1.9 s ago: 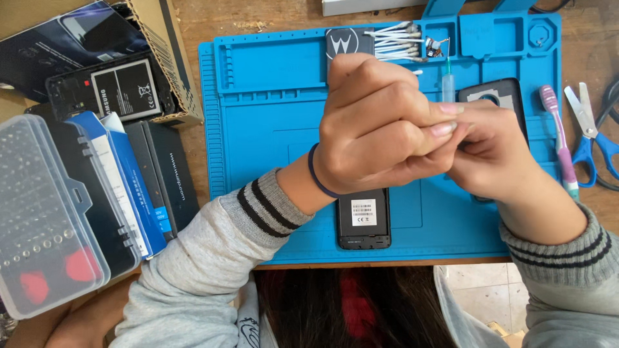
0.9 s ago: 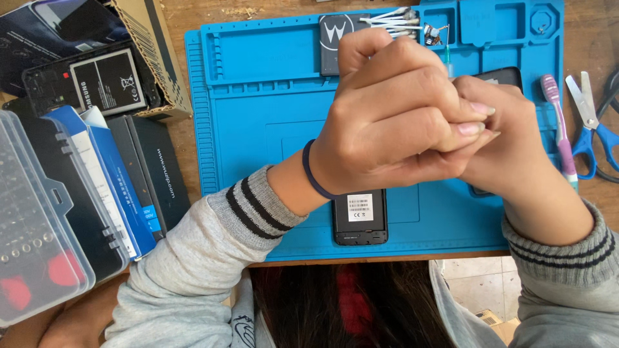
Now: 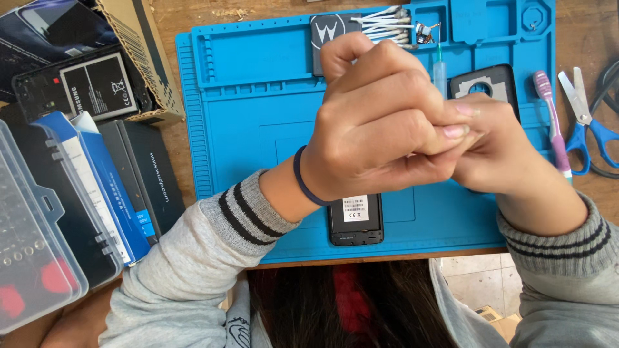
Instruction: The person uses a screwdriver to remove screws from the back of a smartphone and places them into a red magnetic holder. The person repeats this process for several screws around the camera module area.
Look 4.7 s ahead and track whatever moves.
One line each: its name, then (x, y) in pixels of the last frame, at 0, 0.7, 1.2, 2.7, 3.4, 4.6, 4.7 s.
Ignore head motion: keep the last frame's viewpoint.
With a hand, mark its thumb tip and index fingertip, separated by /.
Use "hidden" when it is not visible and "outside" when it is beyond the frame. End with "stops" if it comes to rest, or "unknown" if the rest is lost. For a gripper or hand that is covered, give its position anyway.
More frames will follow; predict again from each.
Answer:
red and black screwdriver: hidden hidden hidden hidden (444, 102) (435, 71) (448, 66)
red magnetic screw holder: hidden hidden hidden hidden (381, 103) (374, 94) (390, 92)
left hand: (465, 120)/(439, 145) (457, 112)/(440, 137) (470, 123)/(455, 140) (466, 136)/(455, 149) (456, 124)/(471, 26) (366, 105)/(372, 87) (380, 98)/(386, 87)
right hand: (427, 135)/(451, 149) (424, 135)/(459, 148) (429, 117)/(439, 126) (418, 124)/(450, 135) (409, 125)/(404, 123) (408, 87)/(419, 85) (416, 83)/(426, 75)

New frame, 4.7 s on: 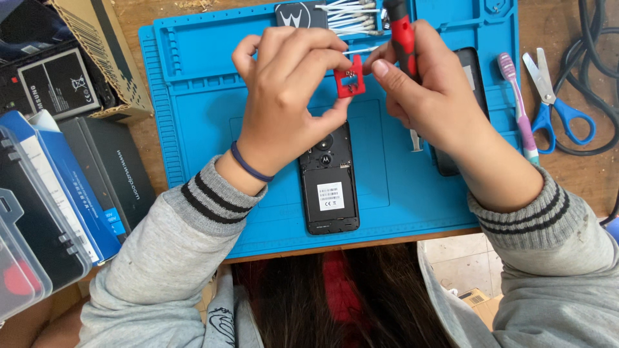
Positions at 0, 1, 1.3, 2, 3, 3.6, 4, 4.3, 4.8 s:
red and black screwdriver: (405, 48) (423, 55) (424, 56) (418, 59) (472, 103) (470, 94) stops
red magnetic screw holder: (349, 76) (360, 89) (360, 89) (356, 91) hidden (338, 59) stops
left hand: (343, 84)/(346, 71) (357, 85)/(364, 77) (352, 82)/(363, 81) (349, 78)/(356, 77) (346, 83)/(356, 82) (350, 80)/(356, 80) stops
right hand: (375, 67)/(386, 59) (367, 74)/(409, 64) (368, 72)/(407, 65) (364, 73)/(402, 64) (534, 145)/(529, 87) (528, 134)/(524, 77) (525, 132)/(523, 76) (534, 128)/(526, 77) (527, 128)/(520, 75)

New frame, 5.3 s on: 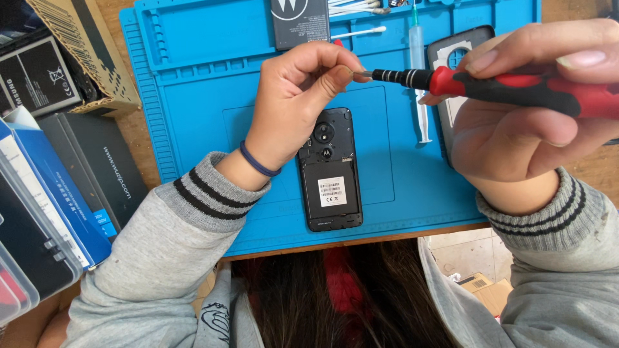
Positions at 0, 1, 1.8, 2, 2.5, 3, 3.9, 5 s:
red and black screwdriver: (495, 86) (487, 77) (485, 61) (485, 56) (485, 60) (483, 61) (472, 87) (466, 73)
tiny screw: (352, 72) (354, 71) (355, 57) (360, 55) (354, 59) (351, 62) (346, 59) (343, 56)
left hand: (351, 72)/(359, 70) (352, 71)/(358, 68) (330, 48)/(361, 56) (358, 74)/(359, 60) (351, 67)/(357, 57) (342, 57)/(358, 66) (335, 50)/(352, 64) (334, 51)/(351, 60)
right hand: (567, 131)/(570, 66) (512, 102)/(529, 55) (519, 81)/(545, 39) (521, 70)/(546, 29) (526, 79)/(544, 33) (520, 78)/(543, 36) (466, 104)/(516, 67) (470, 86)/(507, 53)

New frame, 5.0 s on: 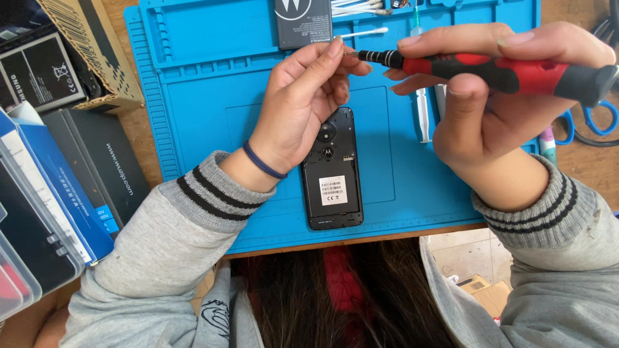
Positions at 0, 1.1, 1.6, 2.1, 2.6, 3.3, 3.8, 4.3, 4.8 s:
red and black screwdriver: (469, 70) (379, 78) (376, 82) (365, 89) (344, 57) (348, 117) (350, 118) (350, 121) hidden
tiny screw: (347, 53) (319, 104) hidden hidden hidden hidden hidden hidden hidden
left hand: (338, 49)/(354, 58) (252, 73)/(279, 76) (249, 77)/(280, 84) (254, 78)/(278, 84) (353, 112)/(380, 48) (335, 155)/(400, 87) (337, 152)/(396, 82) (336, 160)/(393, 84) (341, 157)/(398, 88)
right hand: (472, 83)/(510, 51) (372, 86)/(391, 58) (372, 84)/(382, 60) (352, 101)/(367, 74) (351, 101)/(353, 71) (357, 129)/(344, 84) (365, 110)/(353, 78) (367, 111)/(355, 61) (369, 104)/(358, 75)

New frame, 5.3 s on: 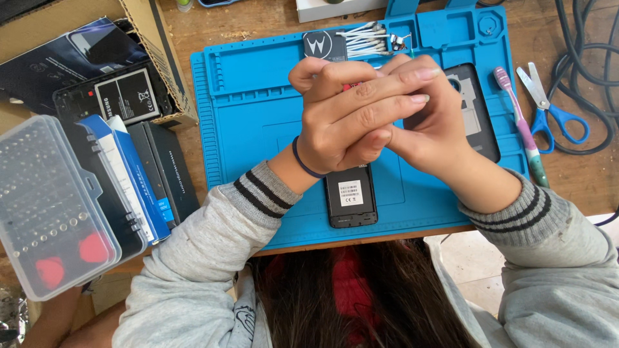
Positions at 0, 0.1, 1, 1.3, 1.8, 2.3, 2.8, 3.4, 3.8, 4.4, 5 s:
red and black screwdriver: hidden hidden (371, 119) (366, 119) (369, 117) (371, 116) (370, 114) (370, 111) (368, 105) stops
left hand: (379, 132)/(421, 98) (374, 137)/(420, 99) (359, 131)/(410, 92) (358, 128)/(409, 91) (358, 128)/(410, 90) (358, 123)/(410, 92) (363, 126)/(412, 91) (357, 117)/(410, 85) (350, 108)/(401, 80) (349, 101)/(400, 79) (348, 100)/(394, 77)
right hand: (374, 130)/(390, 92) (376, 129)/(380, 93) (362, 127)/(378, 97) (364, 126)/(381, 90) (371, 123)/(371, 113) (365, 119)/(380, 103) (357, 123)/(377, 110) (364, 121)/(374, 109) (364, 117)/(369, 109) (360, 124)/(367, 98) (361, 118)/(363, 99)

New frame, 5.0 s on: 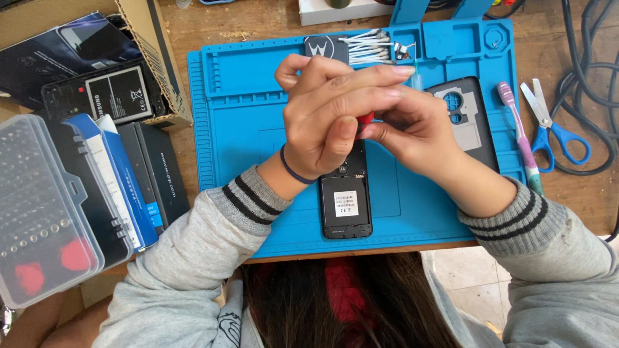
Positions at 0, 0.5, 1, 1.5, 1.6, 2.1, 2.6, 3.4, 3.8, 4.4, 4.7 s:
red and black screwdriver: (366, 118) (384, 101) (421, 61) (412, 73) (420, 68) (433, 64) (427, 70) (428, 70) (431, 68) (422, 62) (447, 55)
red magnetic screw holder: hidden hidden (352, 96) (369, 102) (371, 103) (377, 108) (374, 112) (375, 113) (376, 111) (372, 95) (377, 90)
tiny screw: hidden hidden hidden hidden hidden hidden hidden hidden hidden (345, 76) (359, 80)
left hand: (348, 120)/(398, 96) (362, 125)/(395, 62) (353, 114)/(338, 87) (366, 112)/(351, 97) (367, 112)/(356, 96) (367, 99)/(370, 101) (370, 108)/(368, 108) (367, 106)/(368, 107) (367, 102)/(372, 102) (338, 71)/(345, 81) (352, 82)/(354, 84)
right hand: (361, 131)/(364, 111) (365, 131)/(361, 106) (396, 74)/(412, 66) (383, 88)/(396, 75) (382, 92)/(401, 74) (381, 96)/(417, 78) (375, 100)/(413, 81) (378, 100)/(413, 80) (380, 98)/(415, 80) (377, 88)/(400, 71) (412, 55)/(413, 55)

